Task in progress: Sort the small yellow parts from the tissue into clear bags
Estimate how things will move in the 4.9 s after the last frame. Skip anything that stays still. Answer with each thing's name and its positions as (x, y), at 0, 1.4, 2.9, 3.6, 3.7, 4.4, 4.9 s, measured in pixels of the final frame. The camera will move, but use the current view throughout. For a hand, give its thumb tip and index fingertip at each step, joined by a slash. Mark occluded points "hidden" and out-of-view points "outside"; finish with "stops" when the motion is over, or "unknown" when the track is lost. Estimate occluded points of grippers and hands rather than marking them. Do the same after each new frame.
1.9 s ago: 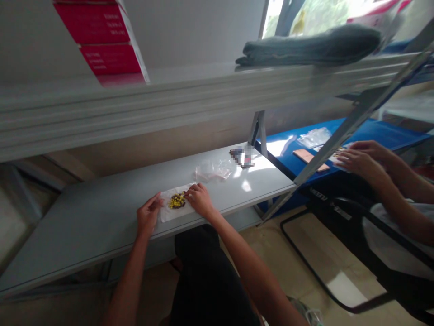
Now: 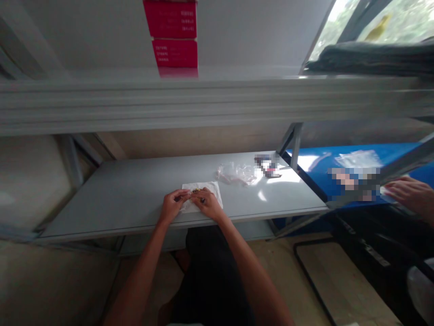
left hand: (191, 195)/(190, 192) (189, 194)/(189, 192) (184, 191)/(183, 188) (190, 195)/(190, 191) (191, 195)/(191, 192) (180, 189)/(180, 186) (189, 194)/(190, 190)

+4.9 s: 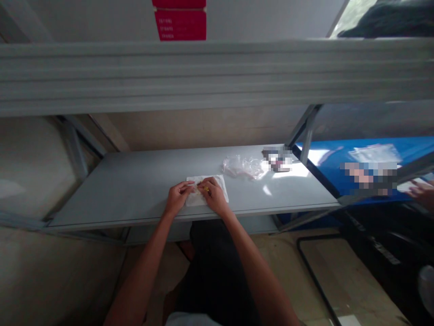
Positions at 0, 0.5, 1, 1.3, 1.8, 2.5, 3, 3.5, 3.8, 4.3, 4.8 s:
left hand: (194, 186)/(194, 183) (188, 183)/(188, 178) (195, 188)/(195, 184) (192, 185)/(191, 180) (187, 183)/(189, 179) (188, 183)/(190, 179) (188, 183)/(190, 180) (187, 181)/(188, 178) (187, 181)/(189, 178) (186, 181)/(186, 176) (182, 180)/(189, 180)
right hand: (200, 188)/(197, 187) (199, 191)/(198, 191) (199, 189)/(198, 189) (203, 187)/(197, 185) (202, 188)/(199, 185) (200, 188)/(197, 187) (200, 188)/(197, 187) (199, 180)/(198, 182) (199, 178)/(197, 179) (193, 185)/(191, 188) (197, 192)/(198, 196)

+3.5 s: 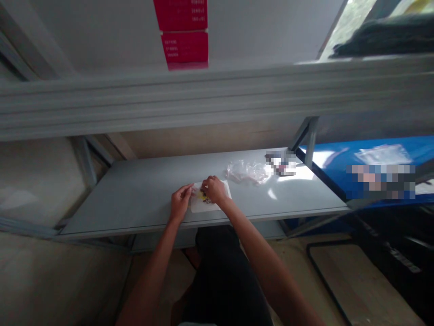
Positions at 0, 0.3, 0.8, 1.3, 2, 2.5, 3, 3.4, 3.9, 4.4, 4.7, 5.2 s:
small clear zip bag: (197, 197) (196, 196) (196, 199) (195, 201) (201, 207) (201, 208) stops
left hand: (192, 188)/(194, 185) (192, 188)/(194, 184) (192, 188)/(192, 183) (188, 187)/(194, 187) (199, 198)/(200, 197) (199, 199)/(200, 200) stops
right hand: (204, 186)/(203, 188) (205, 185)/(202, 185) (198, 192)/(197, 194) (203, 199)/(204, 203) (204, 198)/(203, 199) (203, 199)/(203, 200) (202, 200)/(202, 201) stops

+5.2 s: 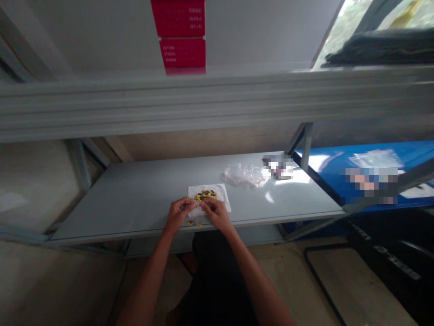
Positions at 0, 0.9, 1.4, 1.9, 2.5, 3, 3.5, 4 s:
small clear zip bag: (196, 215) (197, 214) (198, 218) (188, 213) hidden hidden (163, 193) (163, 193)
small clear zip bag: hidden hidden hidden hidden hidden (229, 175) (224, 182) (176, 211)
left hand: (196, 204)/(195, 206) (194, 203)/(194, 205) (198, 205)/(196, 207) (184, 196)/(185, 200) (188, 207)/(186, 196) (170, 194)/(165, 182) (181, 194)/(179, 186) (176, 202)/(176, 201)
right hand: (201, 204)/(200, 208) (203, 203)/(203, 210) (201, 205)/(200, 212) (206, 199)/(201, 199) (209, 199)/(204, 206) (231, 179)/(228, 176) (220, 180)/(217, 180) (205, 203)/(202, 202)

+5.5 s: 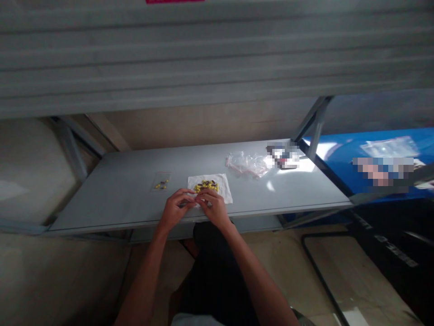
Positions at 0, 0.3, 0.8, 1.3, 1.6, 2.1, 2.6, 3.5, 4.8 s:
small clear zip bag: (193, 206) (188, 205) (188, 210) (189, 208) (190, 209) (183, 200) (185, 202) stops
left hand: (197, 203)/(195, 202) (191, 199)/(183, 189) (190, 198)/(186, 192) (186, 195)/(183, 190) (189, 198)/(187, 192) (181, 193)/(179, 186) (186, 194)/(184, 186) (188, 197)/(188, 192) (190, 197)/(190, 191)
right hand: (198, 199)/(194, 201) (196, 201)/(190, 198) (198, 203)/(192, 199) (198, 201)/(193, 197) (200, 199)/(195, 197) (209, 196)/(206, 192) (210, 196)/(205, 197) (192, 197)/(190, 199) (196, 195)/(193, 195)

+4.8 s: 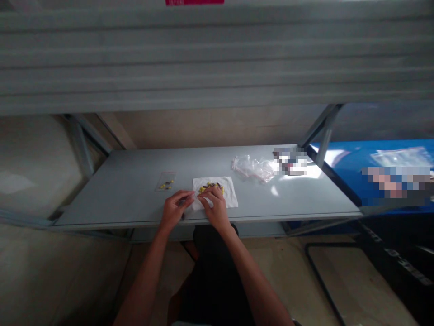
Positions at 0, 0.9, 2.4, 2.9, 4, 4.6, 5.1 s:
left hand: (194, 199)/(194, 193) (190, 196)/(189, 190) (192, 199)/(193, 195) (190, 198)/(191, 193) (191, 199)/(190, 191) (192, 200)/(192, 203) (193, 200)/(192, 202)

